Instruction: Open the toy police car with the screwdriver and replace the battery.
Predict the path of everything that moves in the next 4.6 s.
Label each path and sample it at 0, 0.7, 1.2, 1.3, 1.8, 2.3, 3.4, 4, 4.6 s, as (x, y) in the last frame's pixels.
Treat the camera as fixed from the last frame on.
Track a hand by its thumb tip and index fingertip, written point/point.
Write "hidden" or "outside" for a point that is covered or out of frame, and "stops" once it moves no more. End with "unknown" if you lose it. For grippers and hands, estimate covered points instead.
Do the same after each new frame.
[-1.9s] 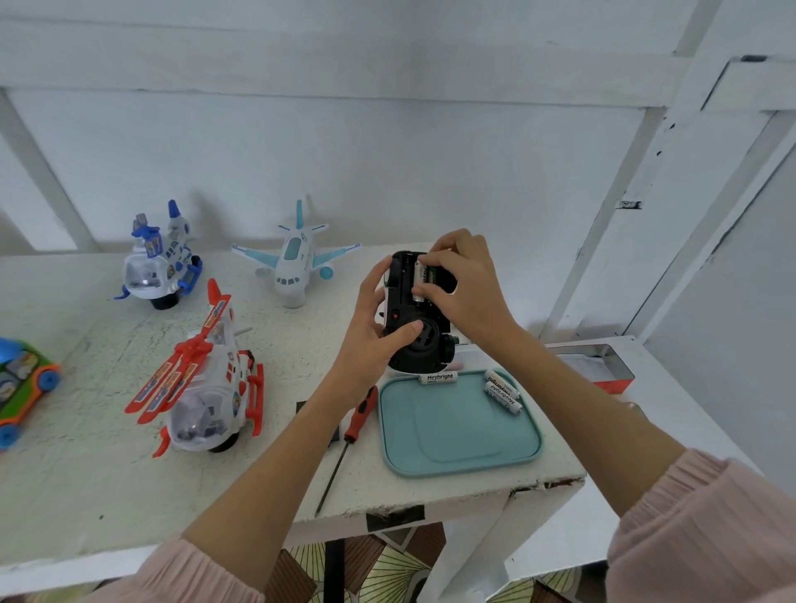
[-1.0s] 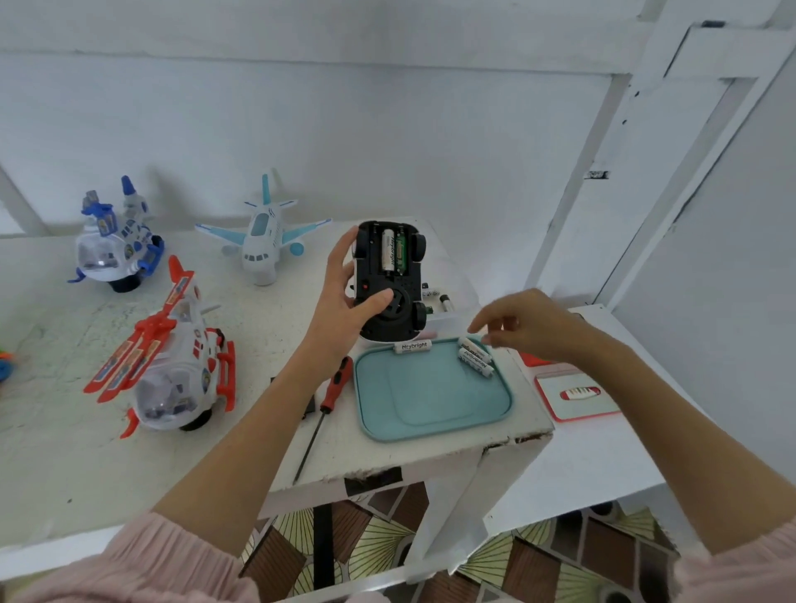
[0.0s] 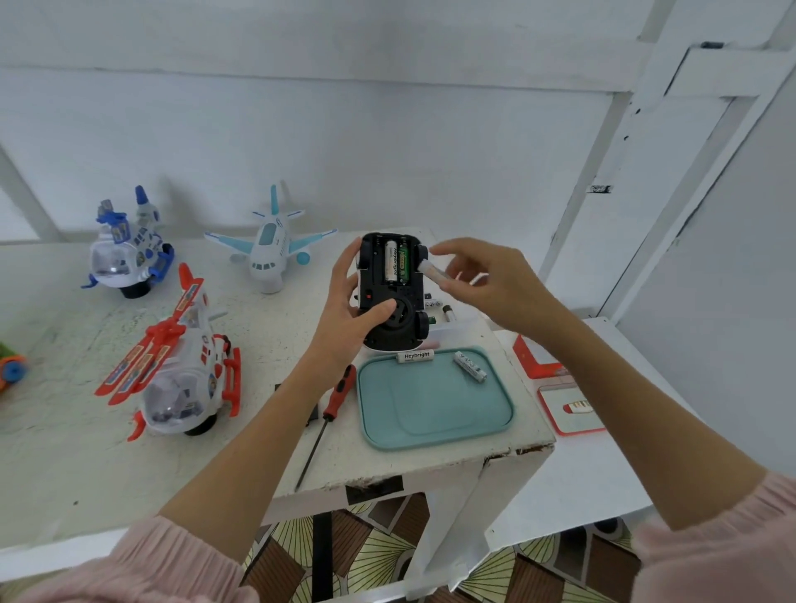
white and black toy police car: (392, 292) (386, 296) (389, 294) (391, 294) (381, 281) (256, 246) (224, 235) (304, 263) (311, 263)
white AA battery: (391, 261) (391, 251) (392, 248) (390, 249) (383, 250) (247, 209) (206, 196) (296, 211) hidden
white AA battery: (435, 275) (382, 259) (380, 258) (382, 258) (370, 247) (228, 211) (186, 200) (282, 226) hidden
black battery cover: (311, 414) (311, 414) (311, 414) (311, 414) (311, 414) (311, 414) (319, 336) (315, 228) (302, 219)
left hand: (399, 300)/(368, 237) (393, 300)/(366, 237) (396, 301)/(367, 239) (398, 301)/(369, 239) (388, 289)/(359, 219) (263, 258)/(205, 189) (234, 248)/(155, 175) (309, 271)/(261, 202) (318, 275)/(271, 204)
right hand: (430, 272)/(428, 257) (387, 273)/(388, 277) (383, 274)/(382, 264) (382, 272)/(382, 256) (390, 246)/(378, 232) (309, 366)/(309, 352) (328, 333)/(318, 321) (346, 251)/(334, 218) (331, 241)/(328, 216)

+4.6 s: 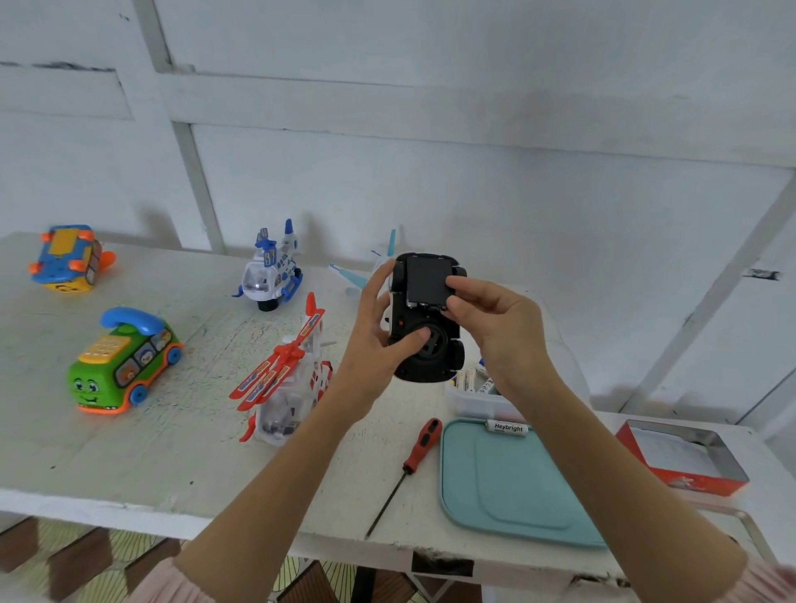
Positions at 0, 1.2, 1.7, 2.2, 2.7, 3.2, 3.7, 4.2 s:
white and black toy police car: (424, 318) (429, 323) (401, 318) (393, 319) (397, 314) (406, 317) (409, 318) (415, 317)
black battery cover: (428, 281) (431, 287) (401, 290) (391, 293) (396, 286) (408, 290) (411, 292) (423, 296)
red-handled screwdriver: (408, 470) (408, 470) (408, 470) (407, 471) (484, 342) stops
left hand: (429, 331)/(400, 260) (430, 331)/(402, 263) (408, 326)/(377, 264) (401, 326)/(371, 265) (400, 325)/(374, 263) (410, 330)/(386, 264) (414, 332)/(390, 266) (411, 340)/(410, 273)
right hand: (447, 301)/(449, 278) (442, 307)/(444, 289) (438, 377)/(430, 363) (415, 471)/(403, 463) (485, 352)/(486, 353) (487, 352)/(489, 352) (490, 356)/(493, 355) (482, 355)/(500, 337)

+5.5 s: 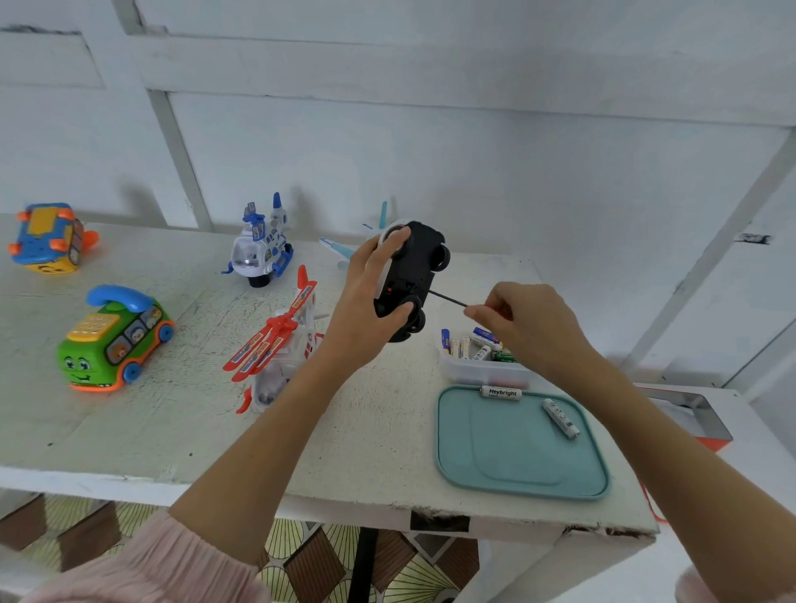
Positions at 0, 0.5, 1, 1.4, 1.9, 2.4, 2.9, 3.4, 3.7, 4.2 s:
white and black toy police car: (409, 280) (403, 278) (410, 277) (412, 268) (403, 269) (389, 267) (338, 252) (286, 252) (279, 250) (206, 224)
black battery cover: (417, 256) (411, 255) (418, 252) (420, 243) (408, 243) (390, 238) (337, 221) (277, 220) (269, 218) (192, 192)
red-handled screwdriver: (470, 308) (466, 306) (476, 305) (480, 299) (473, 303) (461, 304) (407, 381) (371, 411) stops
left hand: (405, 303)/(405, 232) (399, 302)/(396, 227) (409, 298)/(402, 225) (408, 291)/(404, 212) (401, 291)/(388, 212) (387, 289)/(369, 211) (340, 272)/(307, 194) (288, 275)/(236, 193) (280, 271)/(228, 188) (207, 245)/(126, 147)
right hand: (465, 301)/(492, 322) (458, 297)/(484, 315) (462, 296)/(495, 313) (457, 307)/(493, 304) (451, 309)/(486, 304) (457, 277)/(468, 333) (417, 380)/(411, 372) (381, 406)/(377, 399) (383, 375)/(376, 363) (173, 147)/(213, 144)

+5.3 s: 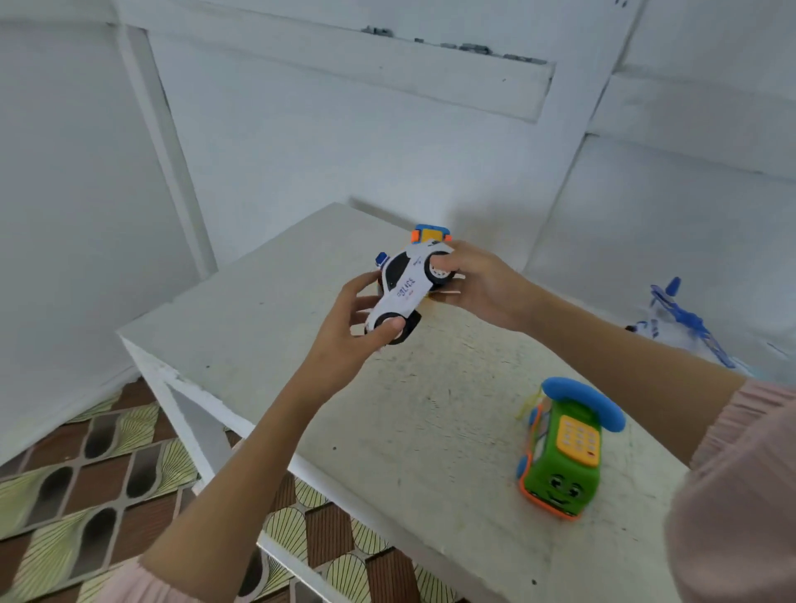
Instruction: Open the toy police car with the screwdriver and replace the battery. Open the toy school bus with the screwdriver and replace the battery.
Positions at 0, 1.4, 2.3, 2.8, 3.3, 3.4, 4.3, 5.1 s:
white and black toy police car: (408, 286) (361, 326) (371, 325) stops
yellow and blue toy school bus: (432, 237) (432, 237) (426, 260) (496, 174) outside outside outside outside
left hand: (403, 316)/(383, 272) (380, 349)/(334, 306) (421, 279)/(416, 239) (492, 205)/(482, 144) outside outside outside outside
right hand: (426, 263)/(417, 253) (364, 307)/(367, 293) (440, 275)/(439, 237) (515, 173)/(532, 122) outside outside outside outside

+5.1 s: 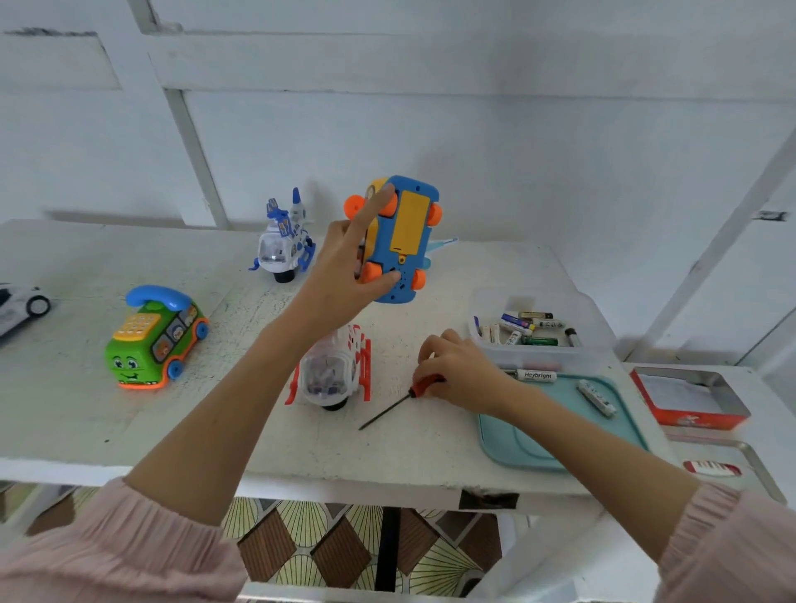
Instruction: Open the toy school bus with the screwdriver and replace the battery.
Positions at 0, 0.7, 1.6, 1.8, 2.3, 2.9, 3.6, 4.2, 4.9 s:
red-handled screwdriver: (412, 393) (443, 297) (445, 297) (447, 299) (456, 290) (461, 276) (478, 271) (486, 268) (489, 273)
yellow and blue toy school bus: (397, 239) (380, 218) (386, 219) (390, 220) (394, 226) (393, 210) (408, 206) (415, 211) (422, 214)
left hand: (397, 266)/(384, 185) (379, 247)/(363, 172) (384, 247)/(372, 175) (384, 254)/(394, 182) (390, 261)/(400, 184) (391, 245)/(399, 170) (402, 241)/(414, 166) (412, 244)/(418, 170) (417, 249)/(423, 174)
right hand: (419, 387)/(409, 374) (444, 305)/(449, 310) (449, 305)/(456, 310) (451, 311)/(461, 314) (458, 301)/(467, 300) (469, 262)/(459, 276) (478, 273)/(484, 263) (493, 264)/(490, 265) (498, 267)/(492, 269)

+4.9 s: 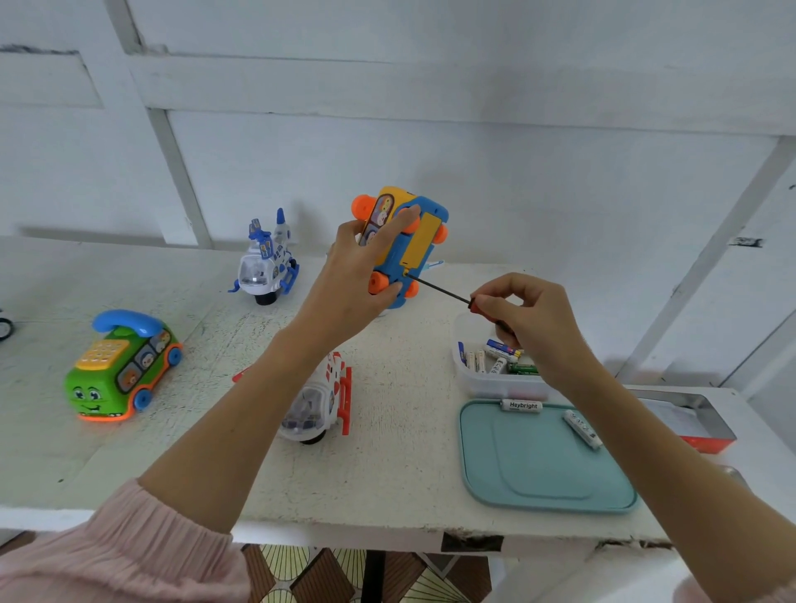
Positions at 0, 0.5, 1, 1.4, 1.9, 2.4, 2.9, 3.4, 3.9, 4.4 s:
red-handled screwdriver: (471, 303) (469, 308) (472, 312) (479, 325) (482, 356) (484, 354) (482, 357) (475, 355) (470, 350) (480, 348)
yellow and blue toy school bus: (403, 242) (404, 246) (406, 257) (407, 280) (413, 307) (412, 313) (410, 316) (411, 319) stops
left hand: (398, 277)/(404, 202) (400, 282)/(410, 210) (399, 291)/(413, 220) (409, 314)/(417, 242) (414, 332)/(422, 267) (425, 339)/(410, 262) (417, 338)/(396, 272) (421, 334)/(388, 278) (426, 326)/(382, 278) (424, 324)/(385, 280)
right hand: (480, 297)/(474, 299) (469, 304)/(477, 317) (465, 311)/(474, 313) (478, 326)/(471, 315) (472, 360)/(469, 339) (478, 355)/(474, 355) (475, 360)/(471, 357) (473, 358)/(476, 360) (471, 356)/(476, 360) (477, 349)/(478, 349)

